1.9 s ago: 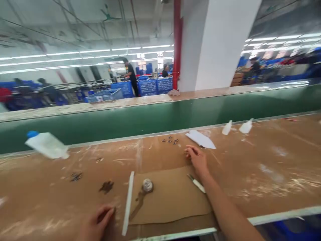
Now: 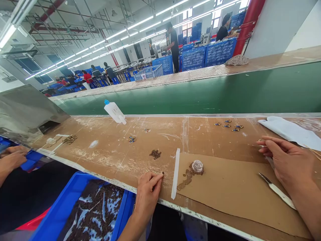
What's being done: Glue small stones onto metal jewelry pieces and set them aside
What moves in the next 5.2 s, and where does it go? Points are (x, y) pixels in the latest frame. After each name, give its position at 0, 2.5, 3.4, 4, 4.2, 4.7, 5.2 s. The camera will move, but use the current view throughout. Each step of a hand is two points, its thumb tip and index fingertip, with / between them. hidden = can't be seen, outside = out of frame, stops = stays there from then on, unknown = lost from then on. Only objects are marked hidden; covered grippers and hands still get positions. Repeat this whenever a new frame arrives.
small metal jewelry piece: hidden (129, 140) (188, 157) (192, 154) (193, 155) (203, 157) (203, 158)
left hand: (160, 179)/(164, 176) (129, 137)/(128, 137) (190, 159)/(186, 157) (193, 154)/(188, 155) (195, 155)/(189, 155) (203, 157)/(201, 158) (203, 157)/(201, 159)
right hand: (263, 143)/(260, 139) (264, 140)/(258, 138) (270, 137)/(260, 134) stops

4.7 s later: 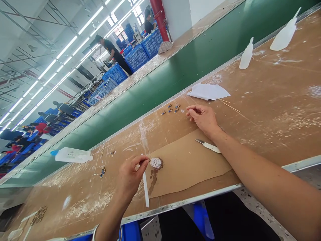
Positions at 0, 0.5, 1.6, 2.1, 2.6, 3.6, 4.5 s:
small metal jewelry piece: (150, 159) (152, 160) (150, 160) (152, 159) (153, 159) (129, 194) (134, 188)
left hand: (148, 161)/(149, 162) (150, 160)/(151, 161) (148, 161)/(149, 163) (149, 160)/(151, 161) (151, 160)/(152, 161) (129, 195)/(130, 197) (132, 190)/(133, 192)

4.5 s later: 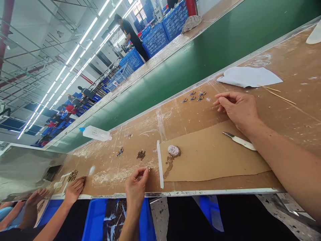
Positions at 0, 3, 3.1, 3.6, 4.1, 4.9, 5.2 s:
thin wooden stick: (215, 107) hidden hidden (208, 90) (206, 90) (207, 88) (201, 83)
small metal jewelry piece: (149, 169) (166, 197) (158, 154) (182, 104) (185, 102) stops
small metal jewelry piece: (193, 93) (193, 93) (193, 93) (193, 93) (193, 93) (191, 86) (195, 85)
left hand: (148, 170)/(148, 172) (154, 188)/(157, 185) (153, 157)/(154, 156) (182, 104)/(179, 106) (182, 97)/(181, 101) (189, 85)/(192, 89) (193, 85)/(195, 87)
right hand: (219, 101)/(214, 100) (204, 165)/(196, 160) (212, 111)/(206, 114) (212, 84)/(207, 90) (210, 84)/(205, 90) (210, 82)/(204, 88) (205, 81)/(198, 86)

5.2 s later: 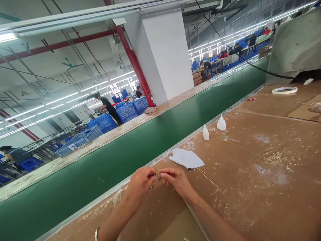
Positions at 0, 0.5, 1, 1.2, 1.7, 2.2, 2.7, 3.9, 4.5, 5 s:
thin wooden stick: (159, 174) (160, 176) (164, 173) (166, 172) (167, 171) (166, 172) (163, 173) (164, 172) (166, 174) (167, 172)
small metal jewelry piece: (154, 179) (154, 179) (154, 179) (154, 179) (154, 179) (154, 177) (161, 173) (162, 176) (154, 174) hidden
left hand: (152, 176)/(154, 177) (156, 176)/(158, 180) (149, 174)/(149, 173) (150, 173)/(150, 171) (152, 172)/(153, 172) (150, 180)/(152, 183) (158, 172)/(160, 176) (160, 172)/(160, 176) (151, 176)/(152, 179) (158, 171)/(157, 178)
right hand: (161, 174)/(158, 174) (160, 178)/(159, 181) (164, 169)/(164, 175) (166, 167)/(166, 173) (168, 166)/(167, 172) (167, 167)/(167, 174) (163, 171)/(162, 176) (164, 172)/(164, 178) (166, 170)/(166, 176) (168, 168)/(167, 174)

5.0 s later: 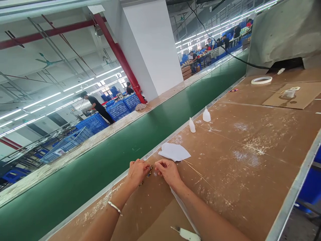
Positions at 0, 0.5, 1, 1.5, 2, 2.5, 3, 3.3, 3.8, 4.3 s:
left hand: (147, 168)/(147, 174) (147, 165)/(150, 169) (150, 165)/(153, 166) (151, 164)/(154, 166) (146, 165)/(149, 168) (146, 167)/(146, 174) (147, 173)/(148, 179) (151, 169)/(152, 172) stops

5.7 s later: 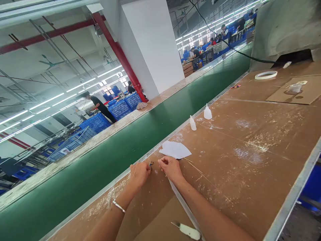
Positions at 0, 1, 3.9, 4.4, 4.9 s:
thin wooden stick: (159, 163) (158, 166) hidden hidden outside
left hand: (145, 172)/(147, 177) (136, 176)/(139, 176) outside outside outside

